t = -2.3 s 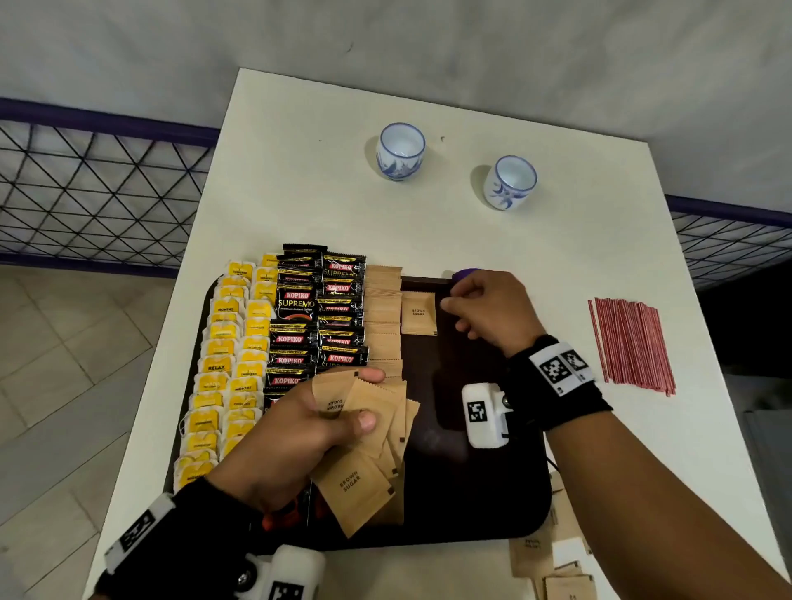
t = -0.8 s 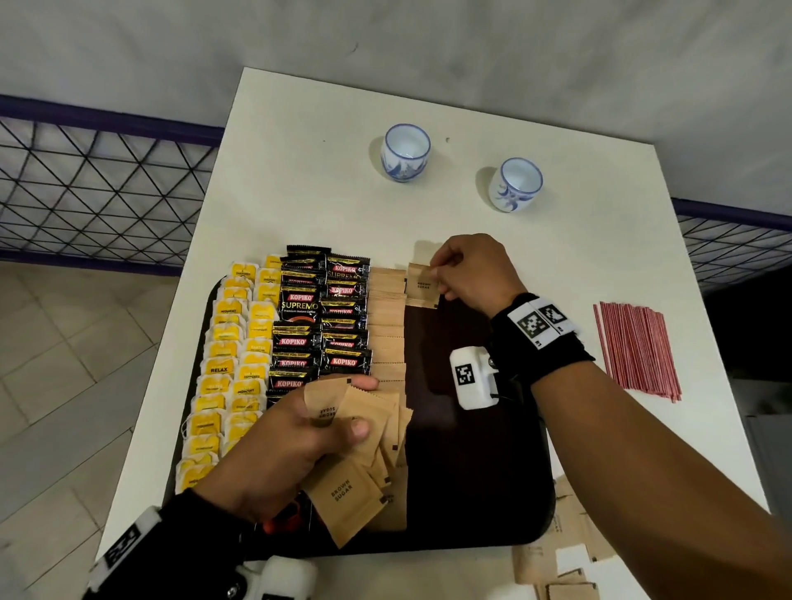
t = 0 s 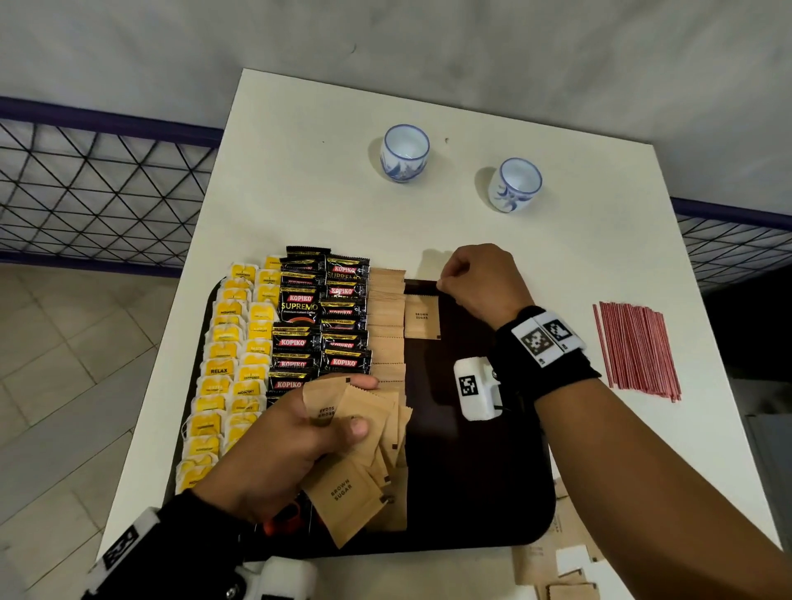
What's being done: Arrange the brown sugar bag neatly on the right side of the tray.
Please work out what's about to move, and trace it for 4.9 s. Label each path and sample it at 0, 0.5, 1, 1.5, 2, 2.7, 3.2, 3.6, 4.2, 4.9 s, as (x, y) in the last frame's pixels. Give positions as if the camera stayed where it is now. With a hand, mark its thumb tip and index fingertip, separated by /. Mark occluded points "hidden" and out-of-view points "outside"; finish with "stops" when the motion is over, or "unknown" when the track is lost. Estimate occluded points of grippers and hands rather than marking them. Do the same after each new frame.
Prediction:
brown sugar packet: (422, 317) (422, 318) (427, 336) (434, 333) (441, 331) (422, 283) (421, 286) (420, 286) (422, 279) (422, 279)
fanned bunch of brown sugar packets: (356, 453) (358, 454) (359, 455) (357, 455) (357, 452) (348, 452) (351, 453) (352, 453) (361, 424) (365, 402)
left hand: (363, 426)/(375, 384) (371, 430)/(377, 385) (367, 430)/(378, 385) (363, 428)/(376, 381) (363, 424)/(376, 381) (357, 423)/(372, 381) (359, 425)/(373, 382) (363, 426)/(373, 381) (366, 401)/(376, 356) (370, 396)/(377, 355)
right hand: (442, 282)/(441, 283) (435, 329)/(422, 297) (435, 345)/(435, 316) (451, 340)/(437, 329) (458, 335)/(442, 335) (437, 281)/(424, 274) (436, 276)/(430, 280) (443, 284)/(431, 281) (428, 323)/(431, 322) (411, 339)/(408, 339)

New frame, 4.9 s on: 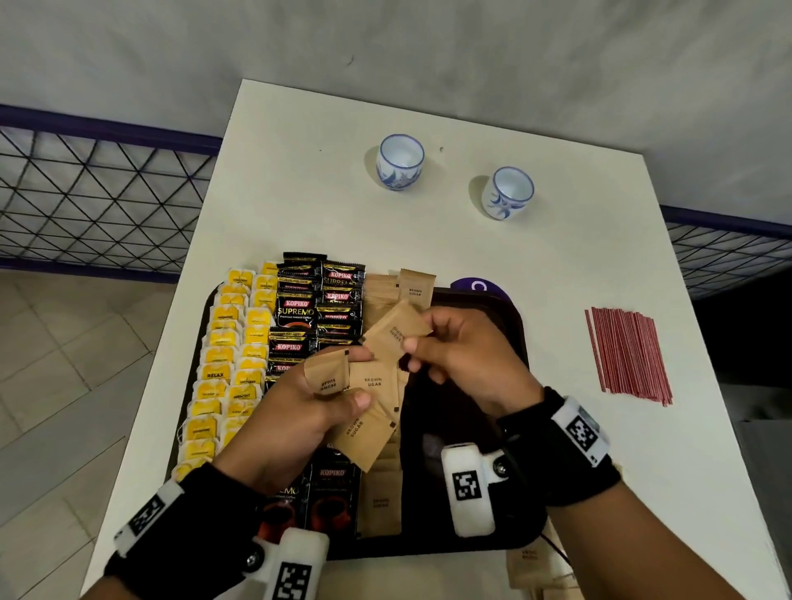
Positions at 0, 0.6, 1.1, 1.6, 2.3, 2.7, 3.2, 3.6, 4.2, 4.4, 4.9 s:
brown sugar packet: (396, 332) (424, 307) (417, 304) (415, 306) (417, 301) (417, 301) (417, 301) (417, 301) hidden hidden hidden
brown sugar packet: hidden hidden hidden hidden (381, 376) (384, 363) (441, 311) (422, 316) stops
fanned bunch of brown sugar packets: (360, 406) (347, 424) (350, 425) (349, 425) (361, 414) (359, 415) (354, 421) (350, 424) (352, 426) (352, 426) (352, 417)
left hand: (365, 400)/(372, 359) (353, 415)/(363, 371) (355, 416)/(364, 372) (355, 415)/(366, 372) (369, 401)/(378, 358) (367, 398)/(376, 359) (360, 408)/(374, 367) (358, 412)/(370, 370) (359, 414)/(372, 373) (359, 413)/(373, 372) (359, 405)/(370, 363)
right hand: (405, 344)/(402, 343) (448, 300)/(440, 296) (434, 293)/(431, 288) (437, 295)/(438, 286) (387, 372)/(391, 363) (394, 355)/(390, 344) (460, 308)/(459, 301) (439, 308)/(443, 304) (431, 306)/(437, 304) (432, 305)/(435, 303) (423, 311)/(428, 315)

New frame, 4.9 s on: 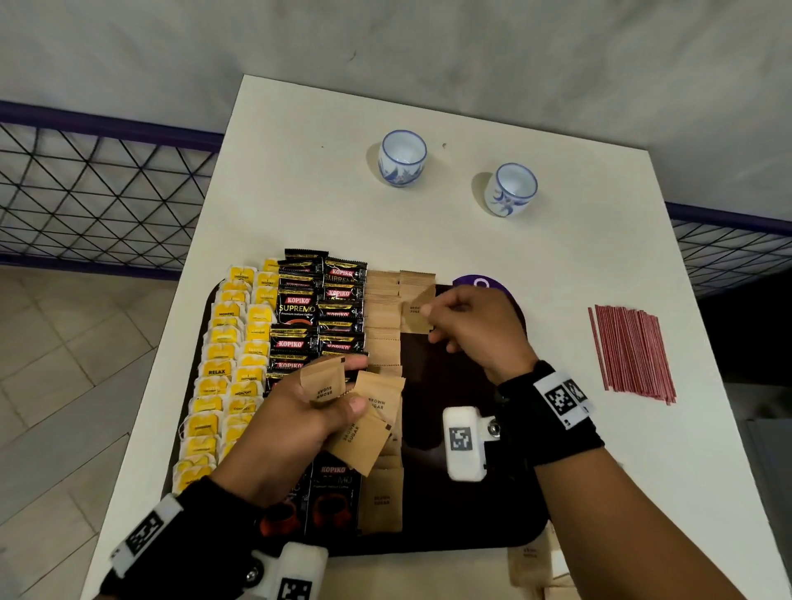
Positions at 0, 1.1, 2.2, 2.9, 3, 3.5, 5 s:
brown sugar packet: (379, 398) (382, 369) (422, 319) (417, 320) (417, 320) (418, 319) hidden
brown sugar packet: hidden hidden hidden hidden hidden (368, 406) (423, 331)
fanned bunch of brown sugar packets: (353, 414) (353, 409) (350, 425) (347, 425) (347, 424) (339, 386) (331, 403)
left hand: (360, 402)/(371, 360) (364, 394)/(371, 358) (357, 414)/(369, 379) (357, 413)/(367, 379) (357, 410)/(368, 377) (364, 365)/(365, 350) (344, 397)/(350, 368)
right hand: (425, 308)/(430, 313) (399, 370)/(401, 361) (438, 314)/(435, 317) (432, 311)/(428, 310) (436, 311)/(431, 309) (361, 417)/(378, 380) (442, 330)/(439, 328)

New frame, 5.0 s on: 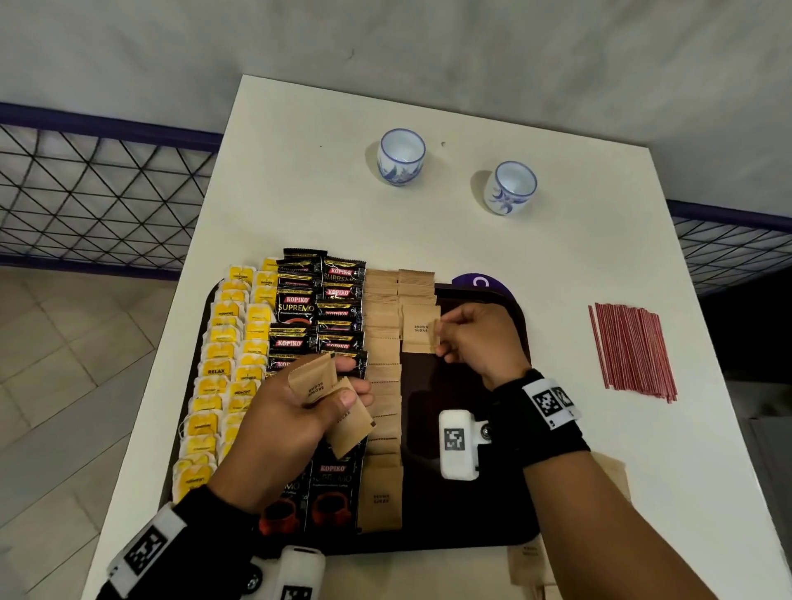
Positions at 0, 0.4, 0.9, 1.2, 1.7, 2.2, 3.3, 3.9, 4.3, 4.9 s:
brown sugar packet: (348, 422) (351, 423) (353, 417) (358, 410) (364, 396) (379, 375) (418, 342) (418, 342) (421, 336) (421, 336)
brown sugar packet: hidden hidden hidden hidden hidden hidden (338, 407) (352, 396) (372, 398) (378, 393)
fanned bunch of brown sugar packets: (330, 402) (332, 403) (335, 397) (328, 372) (324, 359) (331, 372) hidden hidden hidden hidden
left hand: (343, 396)/(349, 367) (345, 398)/(350, 369) (349, 388)/(353, 362) (350, 365)/(357, 346) (341, 349)/(361, 349) (361, 379)/(366, 368) (352, 407)/(349, 392) (337, 396)/(350, 369) (359, 399)/(361, 373) (368, 406)/(364, 375)
right hand: (441, 328)/(438, 327) (440, 326)/(435, 326) (434, 322)/(438, 324) (364, 390)/(374, 359) (374, 381)/(378, 380) (391, 373)/(396, 365) (432, 337)/(436, 340) (435, 338)/(435, 340) (401, 398)/(400, 392) (401, 391)/(403, 386)

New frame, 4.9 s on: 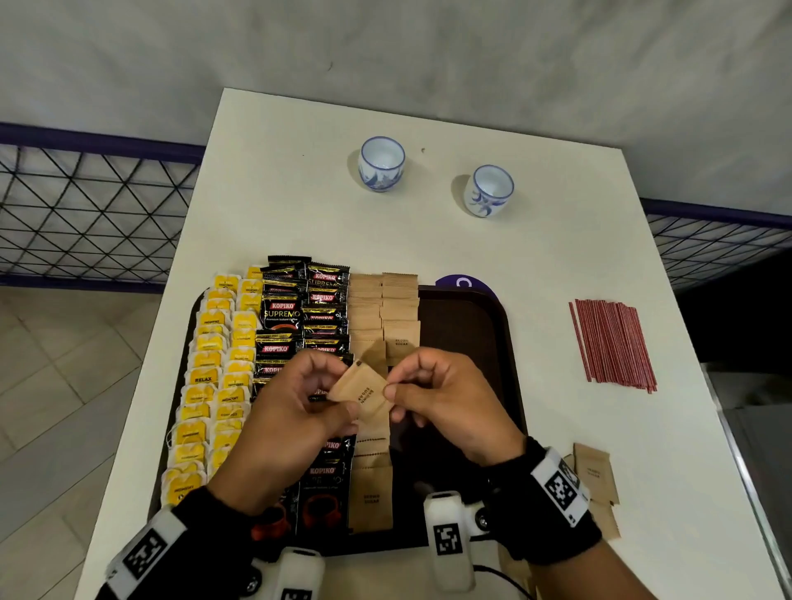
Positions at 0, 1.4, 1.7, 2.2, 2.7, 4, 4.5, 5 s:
brown sugar packet: (364, 393) (415, 363) (405, 361) stops
pile of brown sugar packets: (593, 491) (593, 491) (593, 491) (593, 491) (593, 491) (620, 593) outside outside
left hand: (354, 407)/(349, 377) (346, 413)/(352, 405) (345, 416)/(350, 407) (345, 419)/(350, 410) (375, 443)/(382, 441) outside/(549, 548) outside/(534, 568) outside
right hand: (386, 391)/(388, 386) (430, 362)/(431, 359) (415, 355)/(419, 356) (418, 357)/(418, 359) (484, 386)/(482, 388) (569, 560)/(570, 468) (562, 597)/(553, 502) (549, 598)/(530, 515)

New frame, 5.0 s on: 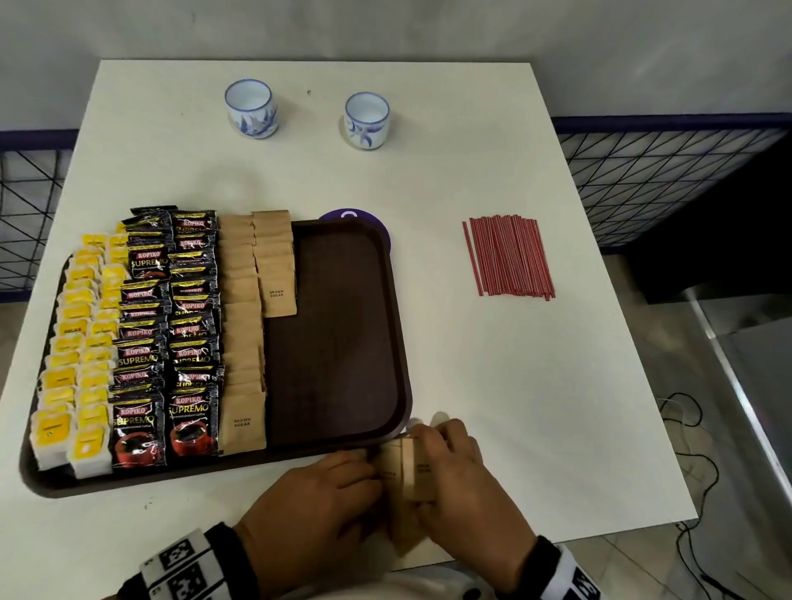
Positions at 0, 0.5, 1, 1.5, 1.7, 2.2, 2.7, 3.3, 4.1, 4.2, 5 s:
brown sugar packet: hidden hidden hidden hidden hidden (401, 483) (399, 498) (361, 419) (291, 306) (283, 304) (282, 303)
pile of brown sugar packets: (406, 485) (391, 509) (386, 510) (373, 520) (373, 528) (355, 548) (347, 549) (235, 441) (128, 378) (125, 377) (132, 357)
left hand: (368, 544)/(387, 525) (358, 554)/(383, 499) (348, 555)/(376, 503) (376, 544)/(392, 491) (374, 545)/(388, 501) (357, 554)/(369, 529) (352, 563)/(366, 534) (255, 466)/(275, 415) (170, 412)/(171, 366) (168, 411)/(170, 366) (166, 398)/(176, 351)
right hand: (416, 493)/(402, 421) (406, 491)/(370, 445) (383, 517)/(370, 468) (382, 536)/(373, 490) (387, 532)/(371, 497) (415, 488)/(409, 494) (404, 495)/(420, 502) (376, 427)/(359, 406) (307, 297)/(309, 295) (301, 294)/(300, 292) (298, 289)/(297, 291)

